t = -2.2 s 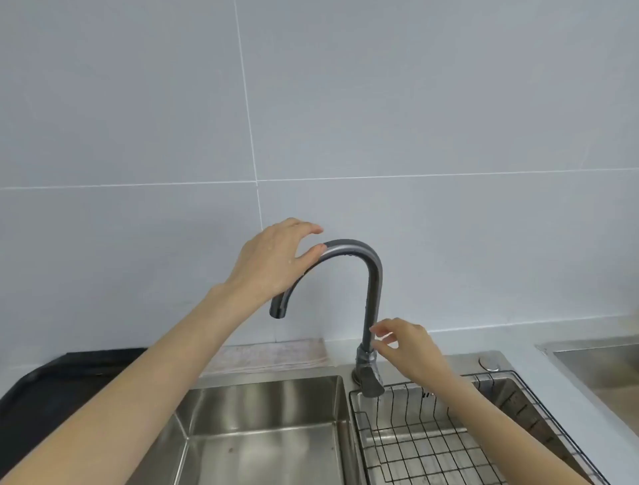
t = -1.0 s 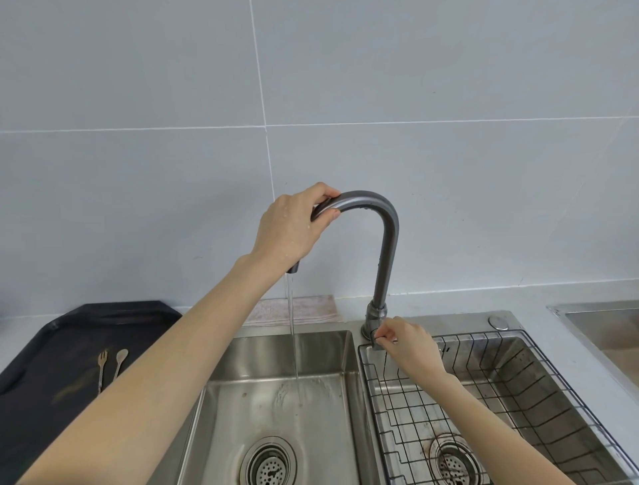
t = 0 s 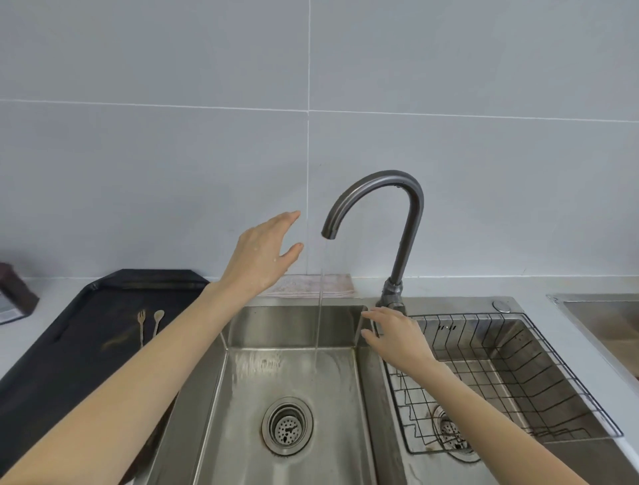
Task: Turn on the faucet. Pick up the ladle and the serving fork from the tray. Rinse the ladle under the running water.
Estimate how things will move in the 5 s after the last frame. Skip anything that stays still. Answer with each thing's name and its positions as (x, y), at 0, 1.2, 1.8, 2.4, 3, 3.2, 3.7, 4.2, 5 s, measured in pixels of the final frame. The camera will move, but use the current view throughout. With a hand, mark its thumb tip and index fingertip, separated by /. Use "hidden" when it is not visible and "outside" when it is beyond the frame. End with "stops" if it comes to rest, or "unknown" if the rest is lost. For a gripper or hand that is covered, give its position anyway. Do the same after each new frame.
twisted metal bar spoon with fork end: (141, 335) (144, 365) (141, 357) (227, 348) (318, 360) (329, 355) (328, 348) (332, 348) (315, 311)
left hand: (299, 240)/(297, 207) (145, 375)/(137, 380) (147, 370)/(141, 378) (224, 341)/(231, 346) (311, 296)/(320, 300) (322, 281)/(329, 284) (324, 286)/(331, 291) (327, 289)/(332, 291) (313, 313)/(316, 313)
right hand: (362, 325)/(361, 305) (146, 388)/(156, 388) (144, 387)/(149, 388) (233, 394)/(229, 397) (323, 411)/(316, 412) (335, 406)/(330, 405) (335, 391)/(331, 394) (339, 391)/(337, 394) (319, 300)/(316, 297)

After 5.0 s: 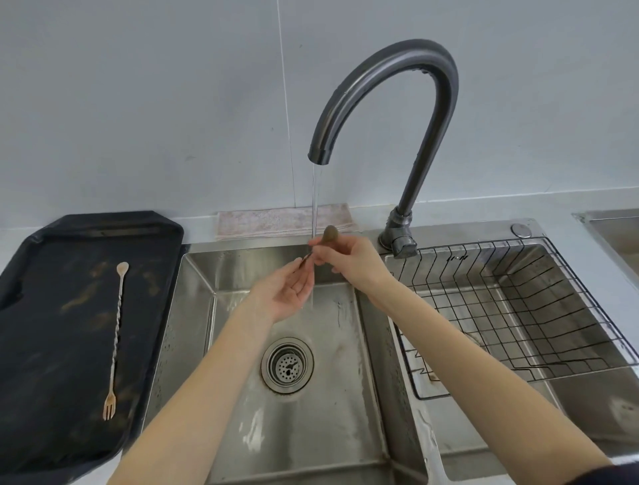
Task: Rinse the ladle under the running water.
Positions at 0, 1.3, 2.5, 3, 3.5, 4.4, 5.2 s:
twisted metal bar spoon with fork end: (308, 257) (322, 240) (322, 255) (303, 219) (272, 216) (282, 317) (290, 357)
left hand: (305, 261)/(309, 261) (325, 228)/(327, 247) (322, 227)/(329, 228) (297, 200)/(309, 196) (247, 230)/(255, 230) (264, 314)/(266, 313) (268, 350)/(273, 355)
right hand: (311, 247)/(307, 243) (314, 184)/(309, 186) (322, 289)/(323, 294) (331, 268)/(327, 275) (311, 193)/(301, 191) (336, 316)/(328, 315) (339, 350)/(332, 352)

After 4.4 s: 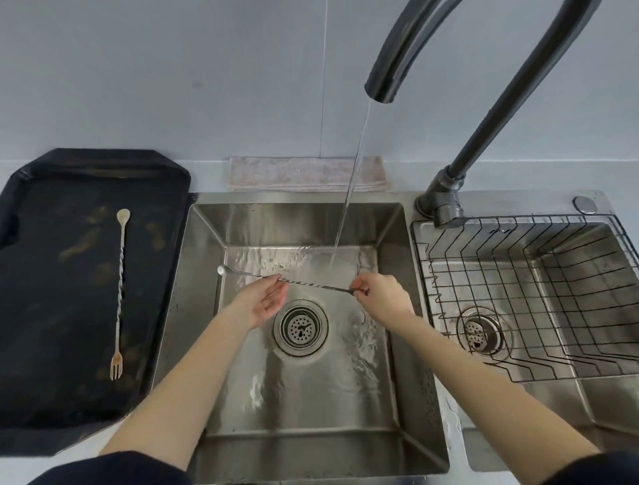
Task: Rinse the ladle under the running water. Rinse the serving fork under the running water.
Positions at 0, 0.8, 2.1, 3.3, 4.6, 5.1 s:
twisted metal bar spoon with fork end: (300, 283) (304, 321) (298, 324) stops
twisted metal bar spoon with fork end: (120, 293) (120, 293) (120, 293) (125, 295) (319, 264) (315, 253)
left hand: (281, 278)/(282, 278) (282, 313)/(287, 318) (134, 306)/(132, 290) (120, 310)/(125, 312) (300, 301)/(299, 310) (290, 288)/(309, 287)
right hand: (360, 288)/(351, 285) (356, 319)/(348, 319) (208, 318)/(205, 301) (125, 302)/(141, 285) (365, 152)/(356, 153) (353, 150)/(342, 148)

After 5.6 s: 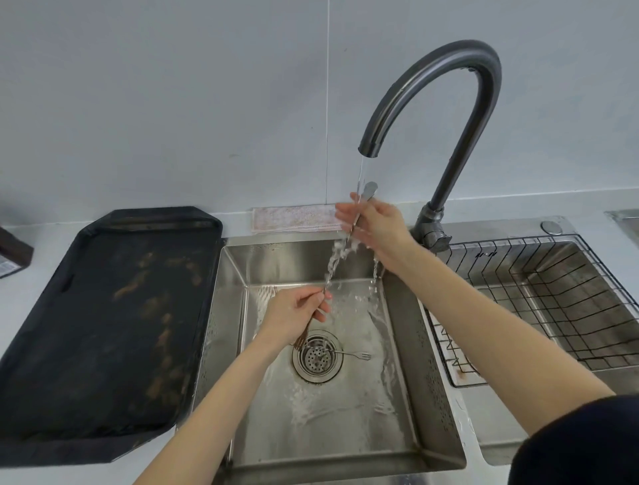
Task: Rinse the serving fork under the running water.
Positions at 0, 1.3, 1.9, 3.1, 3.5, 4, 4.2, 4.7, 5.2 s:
twisted metal bar spoon with fork end: (335, 264) (340, 250) (363, 254) (358, 247) (361, 246) (359, 226) (351, 218) (340, 206) (308, 260)
left hand: (317, 292)/(330, 296) (338, 239)/(351, 238) (367, 202)/(369, 206) (357, 197)/(368, 206) (358, 195)/(370, 208) (362, 191)/(373, 187) (354, 188)/(361, 181) (330, 186)/(341, 188) (279, 239)/(292, 241)
right hand: (358, 198)/(346, 196) (345, 247)/(330, 245) (356, 260)/(357, 264) (360, 284)/(356, 296) (363, 288)/(360, 298) (354, 257)/(351, 272) (345, 235)/(344, 251) (348, 216)/(344, 223) (350, 287)/(348, 284)

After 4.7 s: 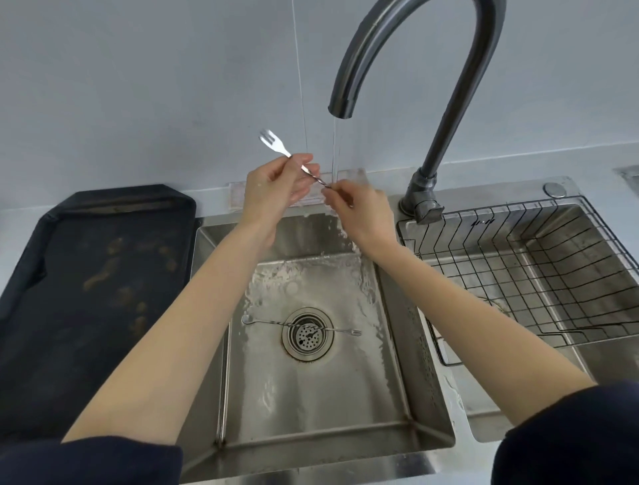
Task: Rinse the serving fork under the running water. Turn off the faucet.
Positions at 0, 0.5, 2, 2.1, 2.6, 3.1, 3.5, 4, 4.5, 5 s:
dark gray faucet lever: (430, 213) (430, 213) (430, 213) (430, 213) (430, 213) (417, 217) (426, 211) stops
twisted metal bar spoon with fork end: (316, 178) (287, 241) (307, 336) stops
left hand: (302, 155)/(315, 157) (253, 219)/(268, 219) (275, 342)/(280, 339) (274, 339)/(276, 335) (273, 285)/(276, 278) (361, 90)/(330, 48) (434, 5)/outside (408, 4)/outside (408, 6)/outside (406, 13)/outside
right hand: (327, 189)/(325, 197) (335, 266)/(333, 262) (353, 318)/(349, 314) (351, 317)/(349, 310) (361, 290)/(358, 277) (416, 224)/(412, 214) (438, 202)/(429, 203) (435, 204)/(433, 205) (432, 181)/(427, 183) (435, 183)/(428, 186)

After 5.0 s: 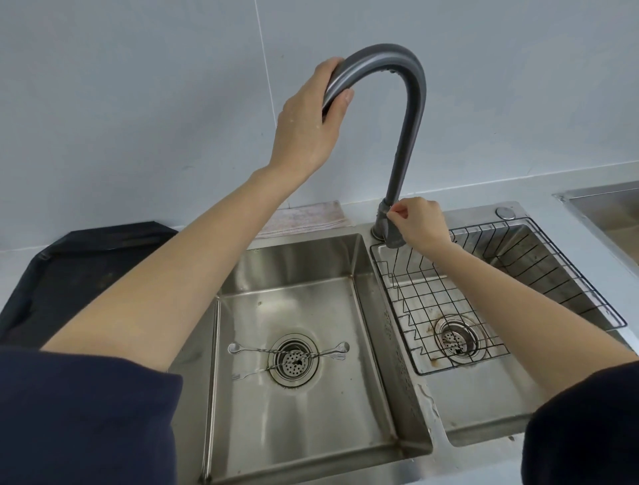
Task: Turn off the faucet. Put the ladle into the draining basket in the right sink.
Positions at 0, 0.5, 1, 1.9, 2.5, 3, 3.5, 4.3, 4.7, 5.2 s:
twisted metal bar spoon with fork end: (292, 362) (292, 362) (292, 362) (293, 362) (290, 346) (300, 335) (363, 325) (472, 289) (465, 286) (457, 293)
left hand: (346, 85)/(340, 56) (299, 191)/(298, 167) (267, 303)/(270, 302) (262, 362)/(266, 359) (256, 345)/(260, 343) (265, 333)/(273, 325) (323, 320)/(329, 316) (444, 288)/(439, 285) (441, 285)/(437, 286) (435, 291)/(431, 291)
right hand: (394, 210)/(390, 212) (329, 262)/(321, 244) (324, 315)/(317, 309) (324, 350)/(316, 347) (322, 335)/(318, 332) (344, 323)/(336, 319) (410, 315)/(400, 310) (513, 274)/(499, 274) (498, 273)/(487, 274) (488, 283)/(479, 283)

